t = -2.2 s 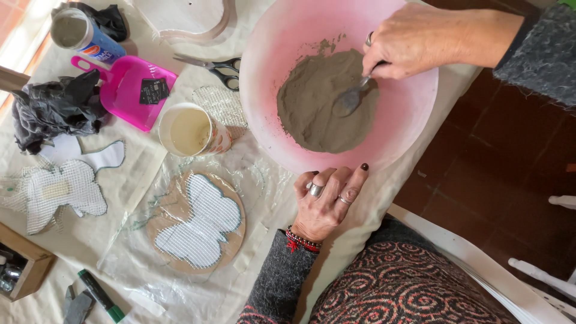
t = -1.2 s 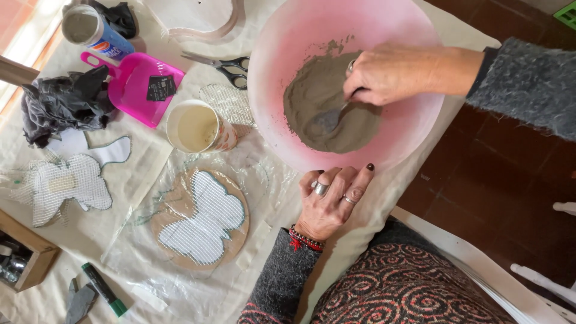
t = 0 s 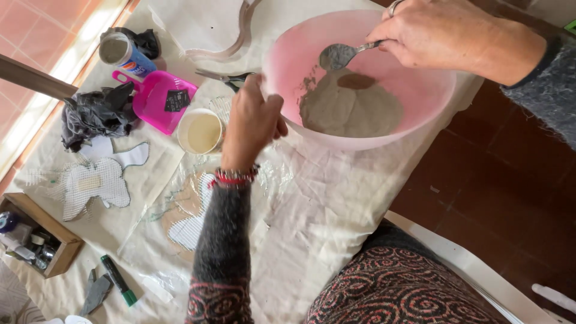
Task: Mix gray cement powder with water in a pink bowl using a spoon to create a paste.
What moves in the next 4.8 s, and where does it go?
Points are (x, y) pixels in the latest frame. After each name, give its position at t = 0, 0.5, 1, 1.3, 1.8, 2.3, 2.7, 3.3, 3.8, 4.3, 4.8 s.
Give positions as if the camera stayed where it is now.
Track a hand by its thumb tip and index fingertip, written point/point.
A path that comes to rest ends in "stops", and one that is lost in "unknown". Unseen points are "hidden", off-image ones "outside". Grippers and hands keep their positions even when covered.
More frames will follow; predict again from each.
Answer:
pink plastic bowl: (358, 81) (352, 104) stops
metal spoon: (356, 50) (366, 95) (360, 108) (368, 112) (351, 114) (362, 124) (370, 122) (366, 111) (366, 114) (357, 103) (349, 114)
left hand: (273, 98)/(265, 74) (345, 210)/(307, 180) (365, 196)/(355, 171) (358, 195)/(356, 177) (348, 192)/(357, 189) stops
right hand: (386, 46)/(373, 41) (391, 97)/(378, 89) (387, 116)/(372, 112) (387, 112)/(375, 109) (379, 108)/(366, 107) (381, 125)/(370, 121) (393, 124)/(379, 122) (386, 118)/(375, 115) (386, 114)/(378, 113) (376, 102)/(368, 99) (370, 114)/(361, 111)

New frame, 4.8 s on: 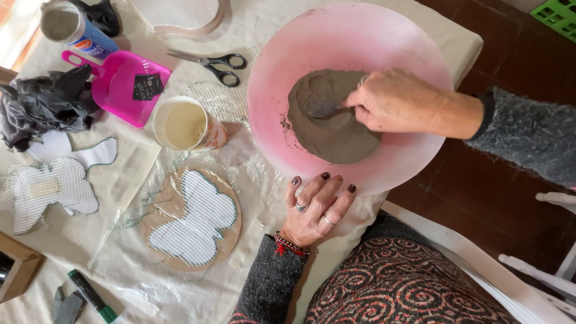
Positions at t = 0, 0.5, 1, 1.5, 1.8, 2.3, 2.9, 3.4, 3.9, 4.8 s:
metal spoon: (337, 107) (356, 107) (351, 97) (365, 78) (334, 105) (351, 101) (393, 101) (347, 134) (382, 98) (374, 95)
right hand: (361, 108)/(350, 104) (376, 109)/(365, 105) (375, 97)/(366, 95) (387, 79)/(376, 76) (356, 102)/(342, 101) (380, 96)/(361, 99) (430, 87)/(418, 91) (361, 133)/(349, 132) (419, 82)/(387, 84) (395, 75)/(378, 89)

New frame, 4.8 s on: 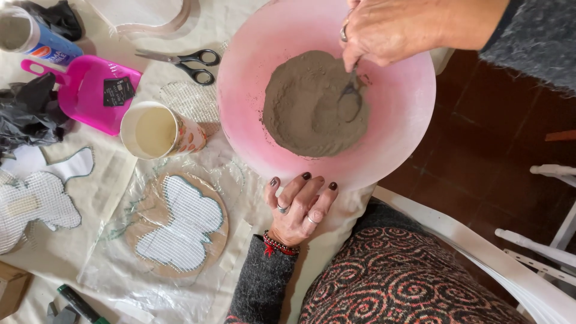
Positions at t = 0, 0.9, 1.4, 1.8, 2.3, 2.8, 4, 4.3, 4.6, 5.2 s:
metal spoon: (353, 83) (329, 97) (334, 91) (340, 71) (347, 84) (343, 96) (316, 103) (328, 106) (329, 104) (317, 88)
right hand: (373, 60)/(356, 75) (348, 77)/(336, 89) (354, 67)/(339, 75) (378, 39)/(350, 50) (376, 81)/(377, 81) (369, 102)/(372, 103) (342, 108)/(337, 105) (349, 106)/(341, 102) (349, 106)/(344, 100) (339, 91)/(336, 87)

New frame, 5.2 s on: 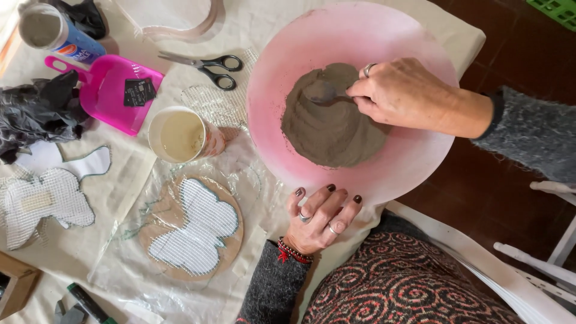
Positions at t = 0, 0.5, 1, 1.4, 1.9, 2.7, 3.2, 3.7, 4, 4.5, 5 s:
metal spoon: (340, 97) (336, 112) (348, 107) (351, 103) (339, 107) (355, 96) (362, 97) (343, 110) (343, 115) (332, 121) (356, 118)
right hand: (362, 101)/(359, 97) (360, 120)/(353, 111) (368, 111)/(361, 104) (373, 103)/(366, 96) (359, 105)/(351, 100) (375, 103)/(366, 101) (382, 105)/(375, 101) (371, 110)/(365, 106) (369, 120)/(364, 113) (356, 122)/(348, 116) (382, 105)/(367, 107)

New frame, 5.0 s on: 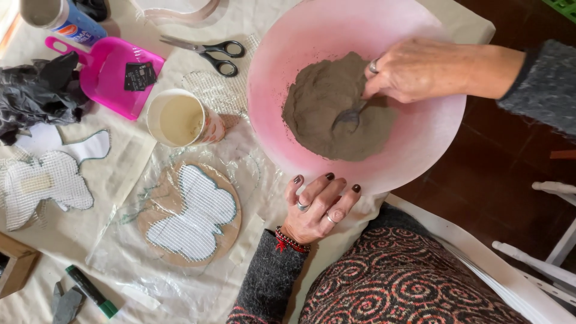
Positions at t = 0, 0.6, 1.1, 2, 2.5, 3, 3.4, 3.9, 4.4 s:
metal spoon: (357, 108) (352, 90) (356, 94) (344, 70) (384, 102) (346, 107) (373, 65) (307, 67) (367, 52)
right hand: (384, 95)/(369, 98) (373, 79)/(364, 79) (383, 79)/(365, 78) (368, 59)/(357, 61) (415, 88)/(404, 89) (367, 108)/(357, 105) (404, 55)/(394, 55) (325, 49)/(334, 46) (363, 65)/(365, 64)

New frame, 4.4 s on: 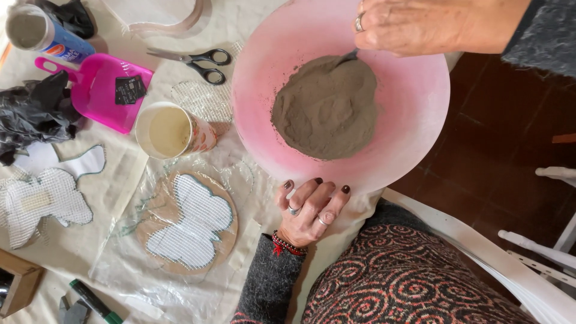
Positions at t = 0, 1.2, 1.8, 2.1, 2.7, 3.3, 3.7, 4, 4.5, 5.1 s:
metal spoon: (352, 55) (349, 99) (325, 118) (319, 113) (331, 113) (325, 100) (325, 85) (333, 88) (321, 85) (318, 110)
right hand: (348, 68)/(351, 67) (367, 97)/(358, 94) (350, 119)/(335, 117) (348, 112)/(330, 112) (358, 108)/(339, 112) (355, 100)/(339, 101) (352, 89)/(337, 89) (359, 89)/(343, 89) (352, 84)/(337, 84) (344, 105)/(329, 105)

